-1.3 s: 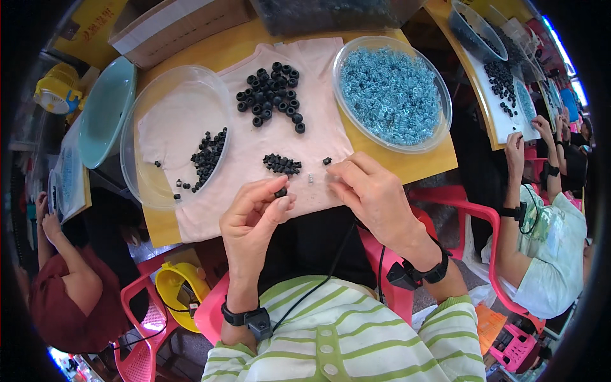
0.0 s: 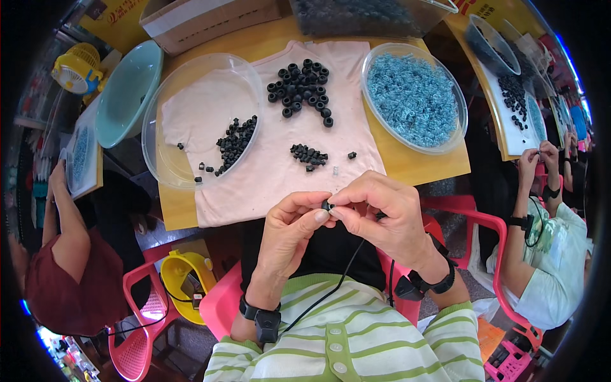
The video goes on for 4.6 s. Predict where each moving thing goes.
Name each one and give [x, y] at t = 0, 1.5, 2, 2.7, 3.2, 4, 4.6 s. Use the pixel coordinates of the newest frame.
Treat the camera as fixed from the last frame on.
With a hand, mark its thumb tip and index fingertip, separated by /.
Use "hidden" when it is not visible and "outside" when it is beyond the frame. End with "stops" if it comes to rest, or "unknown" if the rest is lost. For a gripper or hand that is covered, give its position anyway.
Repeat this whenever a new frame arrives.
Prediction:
black round plastic cap: [326, 205] [331, 195] [339, 203] [338, 200] [344, 32] hidden hidden
small black plastic insert: [351, 155] [346, 190] [344, 196] hidden hidden hidden hidden
small clear blue plastic piece: [330, 205] [331, 193] hidden hidden hidden hidden hidden
left hand: [320, 214]/[324, 193] [324, 205]/[325, 187] [331, 212]/[331, 195] [328, 205]/[326, 193] [239, 151]/[244, 140] [213, 151]/[212, 144] [204, 179]/[236, 191]
right hand: [338, 213]/[340, 203] [356, 189]/[346, 179] [353, 200]/[349, 190] [347, 202]/[346, 189] [354, 48]/[354, 31] [267, 74]/[279, 66] [266, 109]/[275, 123]

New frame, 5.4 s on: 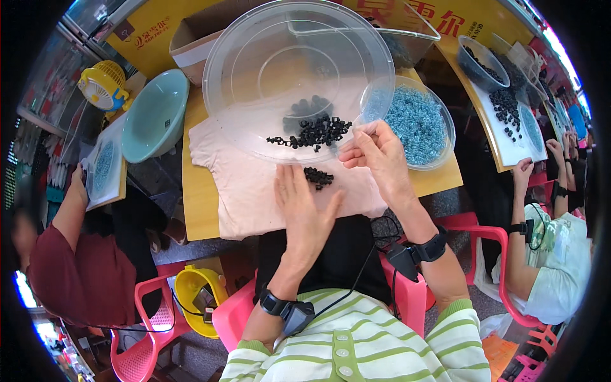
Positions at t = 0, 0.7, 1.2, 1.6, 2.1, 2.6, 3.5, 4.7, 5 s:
clear round plastic bowl: [298, 81] [310, 96] [312, 108] [316, 115] [319, 123] [233, 119] [222, 166] stops
black round plastic cap: hidden hidden hidden hidden hidden hidden hidden [319, 180] [335, 208]
bunch of small black plastic inserts: [318, 133] [328, 140] [321, 155] [321, 169] stops
left hand: [334, 190]/[292, 162] [341, 182]/[292, 160] [340, 181]/[293, 161] [342, 182]/[292, 161] [342, 181]/[293, 160] [344, 191]/[306, 160] [343, 188]/[301, 157] [310, 199]/[308, 177] [318, 209]/[332, 201]
right hand: [358, 129]/[356, 135] [365, 146]/[363, 148] [373, 151]/[370, 151] [377, 152]/[375, 148] [381, 151]/[376, 148] [320, 148]/[318, 142] [294, 134]/[301, 138] [327, 191]/[326, 176] [338, 214]/[337, 201]

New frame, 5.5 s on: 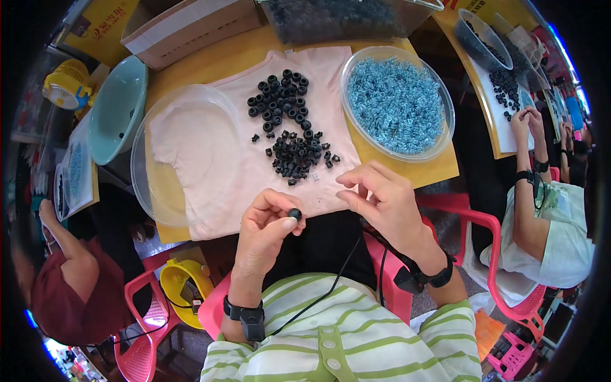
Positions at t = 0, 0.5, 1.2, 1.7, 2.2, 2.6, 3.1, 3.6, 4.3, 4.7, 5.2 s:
black round plastic cap: [295, 214] [296, 207] [294, 213] [307, 226] [286, 220] [286, 219] [281, 211] [309, 209] [318, 205] [319, 204] [322, 217]
small black plastic insert: hidden hidden hidden hidden hidden hidden [298, 183] [312, 203] [320, 196] hidden hidden
small clear blue plastic piece: [316, 178] [317, 175] [316, 184] [307, 229] [285, 220] [284, 219] [279, 211] hidden hidden hidden hidden
left hand: [291, 220]/[288, 210] [292, 213]/[291, 199] [287, 222]/[287, 210] [302, 235]/[302, 220] [280, 227]/[283, 216] [281, 225]/[281, 216] [274, 218]/[278, 206] [302, 220]/[302, 203] [310, 215]/[305, 207] [314, 216]/[306, 209] [313, 226]/[307, 220]
right hand: [344, 200]/[343, 188] [328, 183]/[330, 176] [324, 188]/[328, 181] [319, 232]/[317, 221] [311, 190]/[306, 181] [309, 193]/[305, 187] [302, 190]/[301, 182] [321, 206]/[316, 196] [331, 215]/[325, 194] [331, 213]/[326, 193] [332, 224]/[330, 212]

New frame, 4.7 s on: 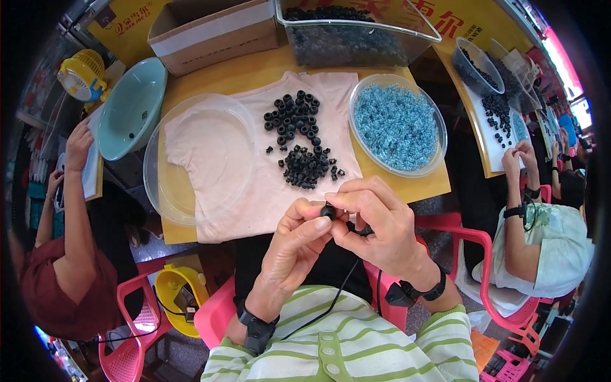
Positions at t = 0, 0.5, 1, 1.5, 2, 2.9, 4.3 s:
black round plastic cap: [327, 212] [330, 224] [352, 77] hidden hidden hidden hidden
black round plastic cap: [318, 150] [318, 150] [318, 150] [318, 150] [319, 150] [329, 200] [324, 197]
left hand: [323, 222]/[315, 216] [321, 231]/[316, 226] [291, 183]/[301, 180] [300, 184]/[305, 180] [302, 193]/[307, 190] [321, 204]/[320, 196] [319, 202]/[318, 194]
right hand: [338, 221]/[335, 201] [338, 230]/[339, 218] [354, 94]/[364, 77] [361, 42]/[371, 38] [321, 153]/[332, 150] [340, 205]/[339, 193] [374, 160]/[368, 160]

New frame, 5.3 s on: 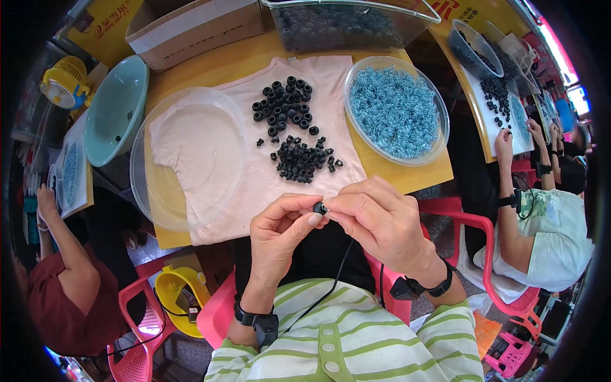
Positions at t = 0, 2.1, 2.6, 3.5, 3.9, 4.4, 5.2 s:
black round plastic cap: [319, 208] [319, 217] [326, 217] outside hidden hidden hidden
black round plastic cap: [313, 130] [313, 130] [313, 130] [313, 130] [313, 130] [314, 128] [307, 204]
left hand: [317, 218]/[315, 198] [312, 224]/[312, 209] [318, 222]/[316, 213] [282, 189]/[294, 185] [281, 189]/[291, 188] [283, 187]/[293, 184] [303, 212]/[300, 194]
right hand: [339, 217]/[337, 206] [337, 214]/[331, 208] [338, 222]/[338, 211] [371, 5]/[383, 3] [356, 27]/[366, 25] [323, 134]/[326, 125] [321, 211]/[317, 197]

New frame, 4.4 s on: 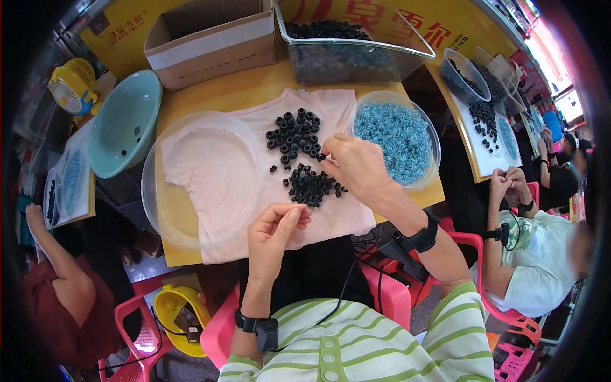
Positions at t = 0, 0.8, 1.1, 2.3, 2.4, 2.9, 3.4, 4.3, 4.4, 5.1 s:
black round plastic cap: [321, 158] [318, 226] [306, 224] [305, 222] [303, 222] [331, 234] [325, 230] [322, 231] [323, 231] [337, 239]
small black plastic insert: hidden hidden hidden hidden hidden hidden hidden [283, 167] [283, 167] [347, 231]
small clear blue plastic piece: hidden hidden hidden [388, 149] [391, 151] [345, 229] hidden hidden hidden hidden
left hand: [294, 211]/[302, 208] [312, 234]/[309, 217] [306, 230]/[300, 221] [303, 229]/[298, 219] [303, 230]/[297, 219] [325, 241]/[324, 228] [319, 236]/[320, 225] [320, 239]/[323, 228] [321, 239]/[324, 228] [331, 245]/[332, 230]
right hand: [327, 163]/[330, 154] [329, 232]/[326, 220] [323, 185]/[325, 180] [392, 154]/[393, 148] [396, 154]/[393, 151] [357, 227]/[350, 219] [340, 236]/[334, 223] [286, 170]/[284, 165] [291, 170]/[288, 165] [353, 236]/[344, 221]

